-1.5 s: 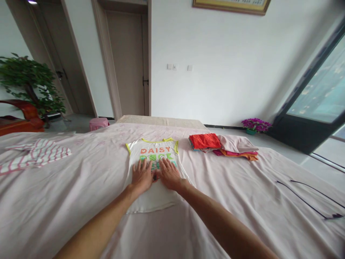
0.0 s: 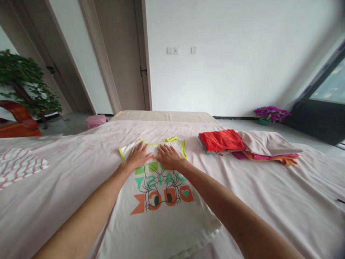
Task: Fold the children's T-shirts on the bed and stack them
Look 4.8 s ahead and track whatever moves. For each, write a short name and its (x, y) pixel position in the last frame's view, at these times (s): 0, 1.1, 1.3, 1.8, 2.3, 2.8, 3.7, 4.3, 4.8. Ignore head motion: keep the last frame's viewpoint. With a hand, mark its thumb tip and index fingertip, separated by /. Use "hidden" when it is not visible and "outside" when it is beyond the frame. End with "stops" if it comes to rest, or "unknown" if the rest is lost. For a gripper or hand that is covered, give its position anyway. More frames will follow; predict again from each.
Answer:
white Daisy Duck T-shirt with yellow trim: (158, 187) (158, 187) (158, 187) (158, 187) (158, 187) (158, 187) (161, 185) (163, 182) (168, 183)
left hand: (151, 153)/(148, 145) (110, 163)/(106, 157) (108, 172)/(104, 163) (100, 192)/(101, 179) (101, 191)/(105, 179) (119, 207)/(109, 219) (114, 187)/(114, 188) (126, 147)/(124, 148) (138, 134)/(137, 136)
right hand: (158, 156)/(159, 147) (174, 173)/(174, 159) (168, 191)/(167, 173) (179, 195)/(178, 176) (180, 194)/(179, 176) (183, 193)/(178, 178) (142, 228)/(134, 193) (153, 242)/(136, 227) (179, 236)/(161, 240)

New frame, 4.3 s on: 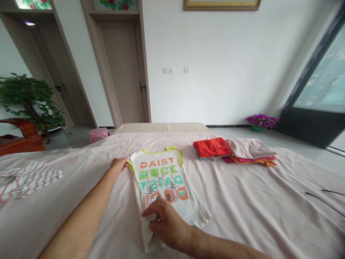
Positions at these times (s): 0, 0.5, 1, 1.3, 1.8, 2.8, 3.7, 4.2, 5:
white Daisy Duck T-shirt with yellow trim: (163, 186) (166, 186) (171, 188) (172, 187) (176, 191) (173, 190) (176, 187) (177, 191) (171, 191)
left hand: (130, 156)/(128, 158) (141, 145)/(140, 146) (170, 143)/(169, 144) (176, 146)/(175, 146) (179, 149)/(178, 147) (172, 157)/(172, 151) (175, 223)/(182, 199) (169, 232)/(174, 234) (153, 194)/(155, 181)
right hand: (156, 227)/(142, 217) (175, 220)/(161, 221) (191, 234)/(181, 231) (191, 232)/(189, 229) (205, 219)/(204, 218) (186, 195)/(182, 180) (195, 251)/(180, 220) (204, 220)/(196, 221) (188, 191)/(182, 183)

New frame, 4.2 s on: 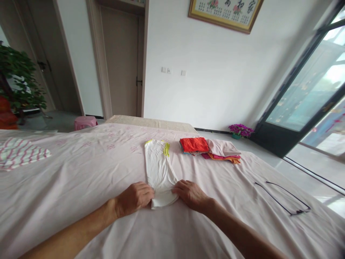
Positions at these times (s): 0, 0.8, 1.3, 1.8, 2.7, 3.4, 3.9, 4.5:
white Daisy Duck T-shirt with yellow trim: (161, 174) (156, 175) (158, 171) (158, 172) (157, 171) (156, 174) (154, 174) (154, 170)
left hand: (151, 199)/(155, 201) (141, 174)/(144, 165) (159, 194)/(163, 180) (157, 195)/(163, 181) (159, 195)/(162, 181) (137, 202)/(148, 196) (138, 182)/(140, 188) (145, 169)/(143, 158)
right hand: (179, 194)/(173, 195) (170, 174)/(166, 168) (172, 155)/(174, 159) (169, 156)/(171, 155) (165, 154)/(163, 151) (175, 201)/(163, 190) (172, 189)/(165, 189) (165, 167)/(166, 158)

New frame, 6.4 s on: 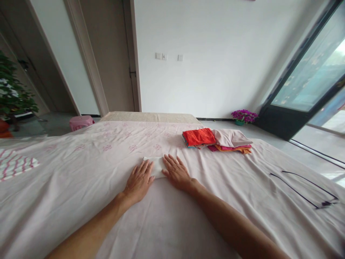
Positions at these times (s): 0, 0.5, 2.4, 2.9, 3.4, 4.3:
white Daisy Duck T-shirt with yellow trim: (157, 168) (159, 168) (202, 136) stops
red and white striped T-shirt: (15, 164) (15, 164) hidden hidden hidden outside
left hand: (153, 176)/(153, 164) (146, 178)/(151, 175) (150, 175)/(153, 175) (149, 175)/(153, 177) (147, 174)/(154, 175) (30, 173)/(32, 168)
right hand: (163, 172)/(161, 160) (184, 167)/(179, 166) (203, 136)/(207, 133) (194, 134)/(195, 127) (191, 135)/(191, 132) (159, 172)/(156, 164)

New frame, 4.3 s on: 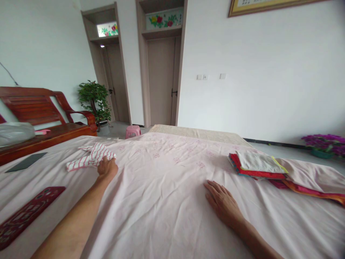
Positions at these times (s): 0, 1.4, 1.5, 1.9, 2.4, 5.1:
red and white striped T-shirt: (92, 156) (180, 177) (180, 178) (185, 177) hidden (219, 182)
left hand: (115, 165)/(115, 161) (159, 173)/(156, 166) (163, 181)/(160, 172) (156, 178)/(158, 178) unknown
right hand: (208, 195)/(204, 185) (215, 194)/(209, 184) (215, 194)/(209, 186) (215, 195)/(208, 190) (223, 192)/(210, 185) (232, 138)/(229, 141)

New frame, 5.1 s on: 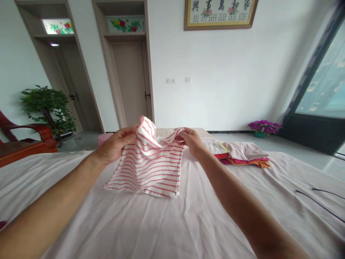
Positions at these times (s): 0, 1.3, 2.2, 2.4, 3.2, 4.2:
red and white striped T-shirt: (150, 164) (157, 170) (139, 159) (146, 178) (158, 190) (162, 196)
right hand: (176, 132)/(176, 135) (181, 146)/(178, 149) (207, 104)/(202, 107) (191, 124)/(193, 125) (178, 150)/(177, 148) (166, 144)/(165, 150)

